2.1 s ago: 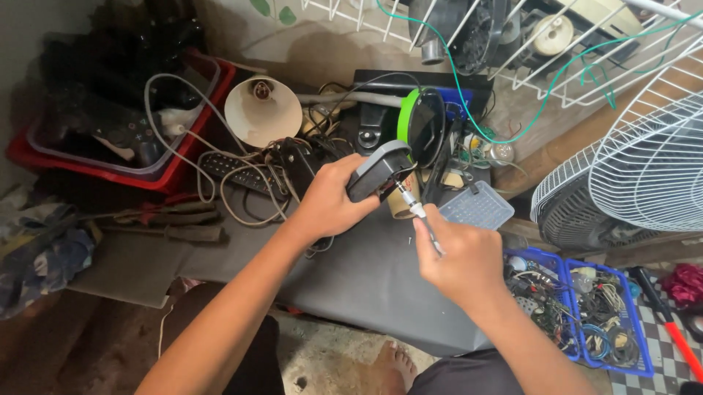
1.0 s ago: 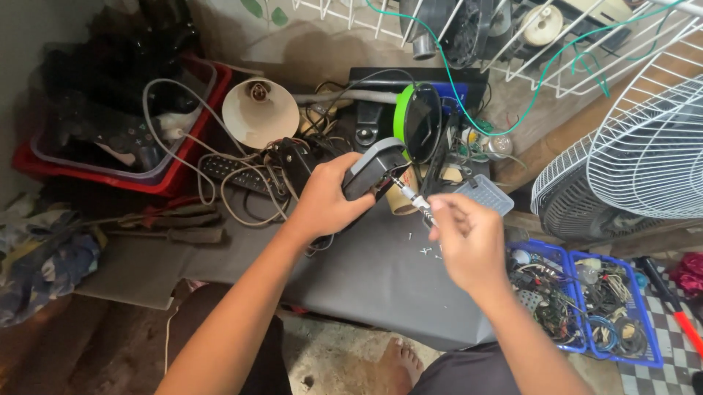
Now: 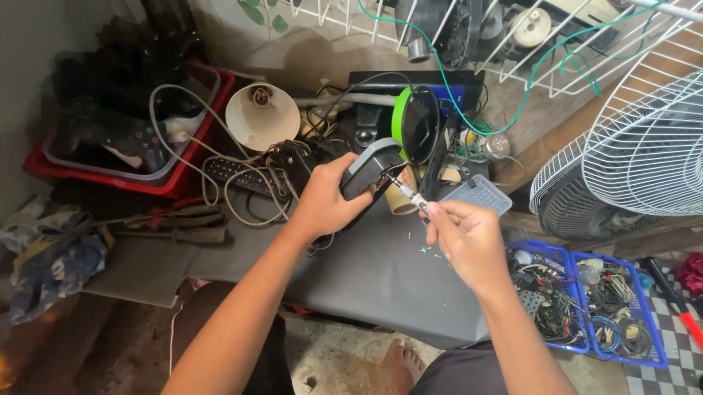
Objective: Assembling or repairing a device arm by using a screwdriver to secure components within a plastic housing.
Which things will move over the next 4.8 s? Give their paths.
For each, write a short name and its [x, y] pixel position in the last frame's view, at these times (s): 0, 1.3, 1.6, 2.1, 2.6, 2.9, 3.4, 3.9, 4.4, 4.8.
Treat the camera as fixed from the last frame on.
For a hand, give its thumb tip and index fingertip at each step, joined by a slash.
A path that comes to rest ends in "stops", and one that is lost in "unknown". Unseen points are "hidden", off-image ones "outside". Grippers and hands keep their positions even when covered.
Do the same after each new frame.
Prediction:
right hand: [431, 204]/[418, 222] [434, 206]/[430, 206] [423, 209]/[442, 199] [426, 206]/[440, 200] [428, 205]/[424, 207] [415, 216]/[441, 201] [419, 214]/[446, 196] [426, 209]/[441, 199] [421, 211]/[431, 202] [425, 207]/[425, 204]

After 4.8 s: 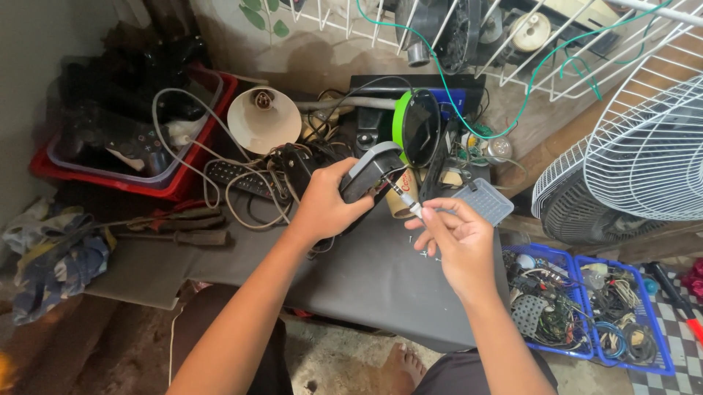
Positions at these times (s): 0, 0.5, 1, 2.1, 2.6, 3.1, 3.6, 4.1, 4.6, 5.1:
white and grey screwdriver: [417, 211] [426, 214] [448, 214] [460, 225] [458, 225] [453, 211] [432, 206] [426, 210] [424, 209] [420, 207]
black and grey plastic device housing: [366, 177] [366, 176] [380, 172] [368, 180] [368, 180] [388, 172] [378, 173] [367, 171] stops
left hand: [371, 193]/[372, 181] [369, 194]/[372, 175] [376, 198]/[380, 157] [410, 212]/[419, 213] [418, 251]/[415, 253] [403, 190]/[400, 168] [386, 190]/[372, 158] [373, 192]/[368, 161] [366, 192]/[367, 161] [362, 192]/[370, 160]
right hand: [425, 211]/[425, 208] [430, 222]/[435, 211] [455, 224]/[457, 216] [468, 230]/[470, 224] [463, 229]/[466, 223] [458, 219]/[459, 212] [432, 214]/[437, 202] [427, 218]/[431, 209] [426, 218]/[430, 208] [421, 213]/[424, 205]

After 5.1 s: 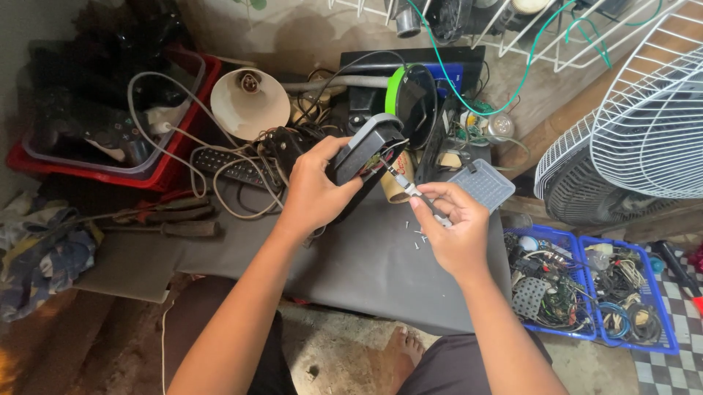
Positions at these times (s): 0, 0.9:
left hand: [352, 178]/[359, 143] [372, 172]/[363, 143]

